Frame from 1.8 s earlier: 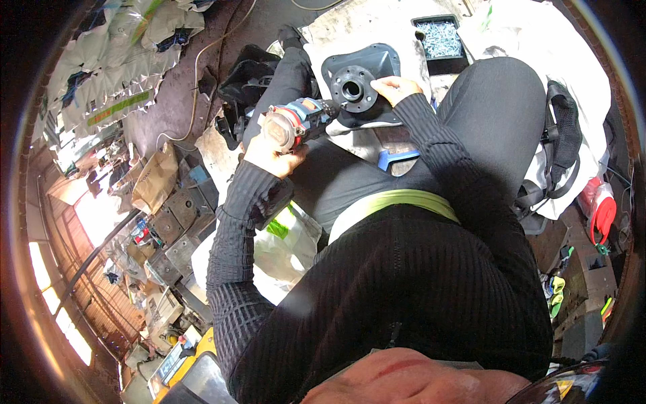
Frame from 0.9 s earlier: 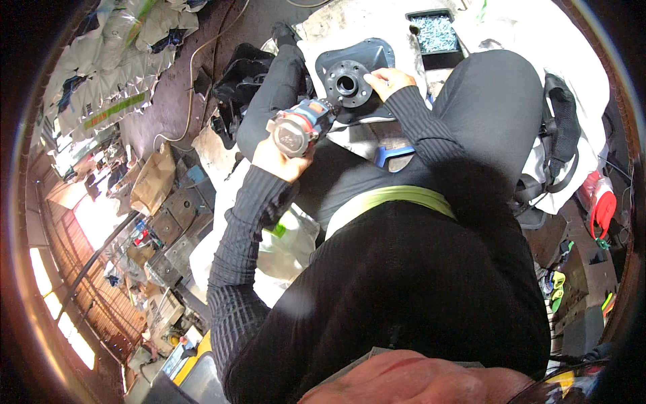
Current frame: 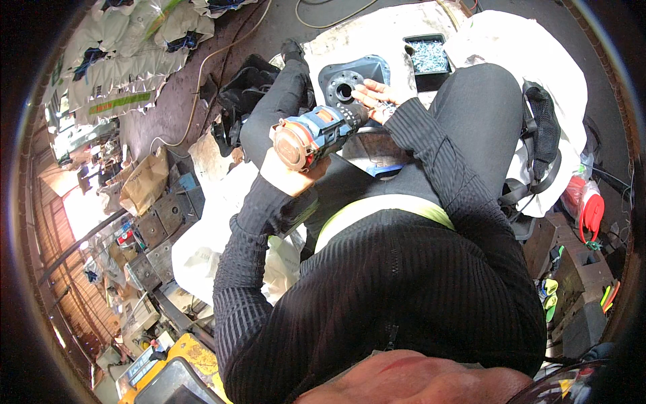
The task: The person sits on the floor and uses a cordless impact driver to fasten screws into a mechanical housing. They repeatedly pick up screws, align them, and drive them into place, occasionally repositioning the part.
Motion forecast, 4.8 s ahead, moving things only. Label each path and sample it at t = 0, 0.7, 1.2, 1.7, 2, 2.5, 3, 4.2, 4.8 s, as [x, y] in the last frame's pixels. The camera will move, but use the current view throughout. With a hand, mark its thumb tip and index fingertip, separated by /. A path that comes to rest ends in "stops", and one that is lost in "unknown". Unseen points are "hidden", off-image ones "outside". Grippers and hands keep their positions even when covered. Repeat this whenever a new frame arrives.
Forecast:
blue and red cordless driver: [311, 135] [309, 135] [294, 100] [302, 88] [305, 98] [308, 100] [327, 182] [332, 203] [332, 203]
handful of silver screws: [385, 109] [380, 117] hidden hidden hidden hidden hidden [440, 81] [418, 99]
left hand: [323, 162]/[318, 138] [317, 161]/[316, 132] [302, 128]/[296, 98] [306, 109]/[302, 93] [303, 115]/[301, 100] [308, 121]/[305, 103] [322, 206]/[315, 164] [224, 186]/[215, 163] [224, 223]/[216, 221]
right hand: [377, 87]/[365, 84] [364, 100]/[356, 90] [381, 90]/[374, 92] [363, 93]/[364, 95] [364, 93]/[365, 97] [368, 97]/[369, 98] [366, 86]/[366, 87] [433, 62]/[424, 61] [417, 75]/[413, 77]

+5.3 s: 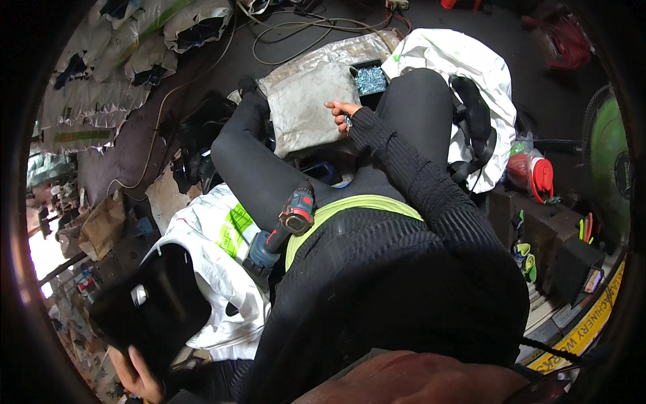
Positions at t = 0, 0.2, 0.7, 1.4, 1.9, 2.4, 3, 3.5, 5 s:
blue and red cordless driver: [293, 216] [293, 216] [293, 216] [293, 216] [293, 216] [293, 216] [293, 216] [293, 216] [271, 160]
black horn-shaped housing: [151, 308] [214, 131] [305, 101] [303, 102] [303, 101] [302, 99] [301, 102] [304, 97] [294, 98]
round black flange with holes: hidden hidden hidden hidden hidden hidden [284, 106] [296, 98] [290, 99]
handful of silver screws: [346, 121] [376, 112] hidden hidden hidden hidden hidden [352, 98] [338, 104]
left hand: [127, 348]/[118, 338] [180, 159]/[179, 135] [311, 134]/[326, 111] [303, 130]/[307, 110] [303, 129]/[308, 109] [302, 128]/[305, 111] [287, 110]/[285, 95] [313, 116]/[299, 85] [293, 180]/[275, 159]
right hand: [335, 102]/[326, 107] [363, 92]/[347, 91] [446, 200]/[449, 201] [463, 199]/[469, 202] [463, 196]/[469, 198] [465, 199]/[472, 199] [331, 92]/[325, 99] [347, 83]/[332, 82] [340, 85]/[332, 89]

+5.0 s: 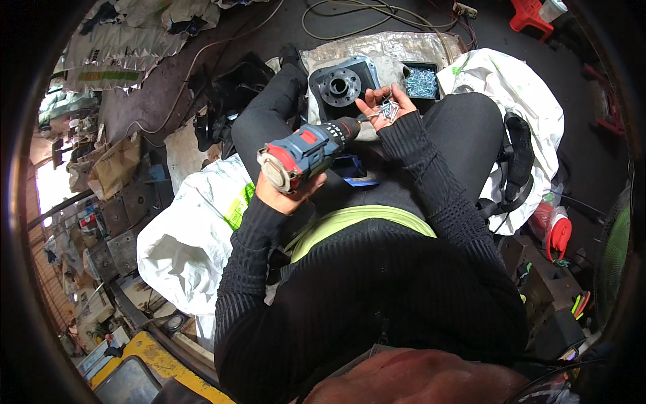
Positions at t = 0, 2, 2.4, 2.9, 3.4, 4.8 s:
blue and red cordless driver: [303, 151] [268, 135] [272, 108] [275, 107] [279, 114] [278, 79]
handful of silver screws: [388, 108] [378, 132] hidden hidden hidden hidden
left hand: [321, 181]/[307, 152] [293, 162]/[285, 135] [286, 134]/[269, 109] [286, 133]/[275, 108] [292, 138]/[278, 116] [285, 102]/[278, 92]
right hand: [396, 89]/[386, 91] [371, 108]/[359, 107] [359, 86]/[365, 96] [352, 90]/[357, 99] [354, 97]/[358, 105] [344, 96]/[347, 107]

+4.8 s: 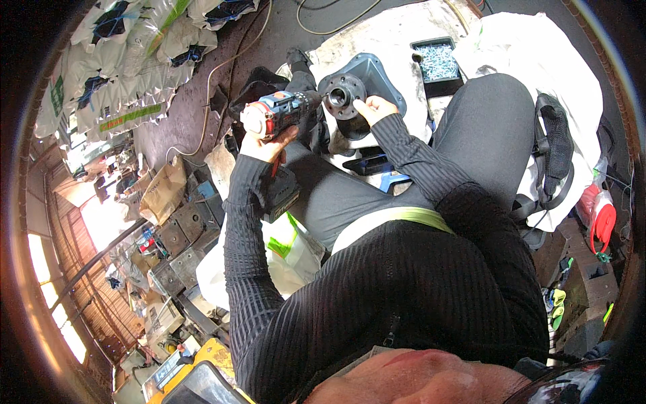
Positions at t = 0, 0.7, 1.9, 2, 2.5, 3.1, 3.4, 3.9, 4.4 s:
blue and red cordless driver: [279, 112] [283, 107] [293, 111] [288, 128] [310, 165] [306, 165] [307, 168] [320, 185] [299, 140]
handful of silver screws: hidden hidden hidden hidden [391, 129] [382, 150] [385, 139] [385, 142] hidden
left hand: [293, 133]/[285, 121] [295, 136]/[283, 112] [309, 134]/[296, 111] [302, 156]/[290, 127] [324, 194]/[316, 167] [314, 187]/[302, 169] [316, 198]/[317, 185] [305, 186]/[316, 157] [308, 166]/[305, 146]
right hand: [356, 104]/[363, 112] [359, 108]/[366, 116] [365, 107]/[375, 114] [369, 103]/[377, 110] [387, 101]/[360, 108] [364, 133]/[357, 136] [372, 117]/[365, 120] [371, 121]/[367, 123] [396, 108]/[387, 113]

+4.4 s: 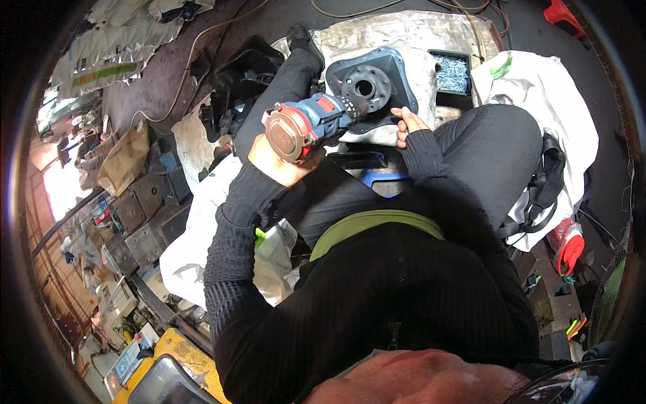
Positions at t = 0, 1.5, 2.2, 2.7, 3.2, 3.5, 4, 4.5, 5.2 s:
blue and red cordless driver: [309, 124] [309, 82] [331, 74] [337, 72] [326, 144] [328, 151] [309, 161] [299, 177] [290, 177]
handful of silver screws: hidden hidden hidden hidden [407, 122] [402, 132] [398, 146] [403, 161] [394, 152]
left hand: [314, 156]/[314, 133] [313, 114]/[310, 89] [320, 102]/[321, 80] [337, 102]/[328, 74] [333, 175]/[325, 152] [341, 185]/[326, 155] [320, 200]/[313, 170] [310, 216]/[306, 195] [301, 209]/[300, 185]
right hand: [406, 110]/[394, 113] [386, 86]/[388, 95] [379, 88]/[380, 96] [378, 84]/[382, 93] [401, 95]/[391, 91] [399, 115]/[384, 93] [392, 135]/[377, 108] [387, 152]/[363, 125] [380, 131]/[355, 135]

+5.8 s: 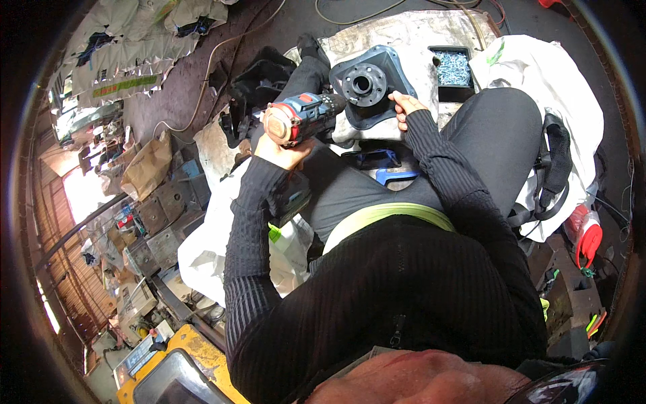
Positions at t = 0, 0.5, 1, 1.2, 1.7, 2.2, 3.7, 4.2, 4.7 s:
blue and red cordless driver: [301, 116] [309, 111] [314, 121] [314, 116] [327, 135] [334, 147] [304, 152] [302, 151] [312, 128]
handful of silver screws: hidden hidden hidden hidden [411, 114] [405, 115] [397, 130] [396, 136] hidden
left hand: [309, 149]/[300, 125] [312, 139]/[307, 117] [309, 147]/[305, 126] [310, 143]/[309, 126] [335, 168]/[330, 139] [344, 173]/[343, 147] [316, 187]/[306, 160] [312, 189]/[306, 164] [317, 161]/[314, 138]
right hand: [396, 94]/[391, 98] [382, 88]/[382, 90] [381, 92]/[381, 98] [382, 89]/[382, 93] [402, 89]/[393, 84] [403, 102]/[384, 85] [382, 117]/[373, 114] [381, 124]/[374, 123] [403, 93]/[394, 96]

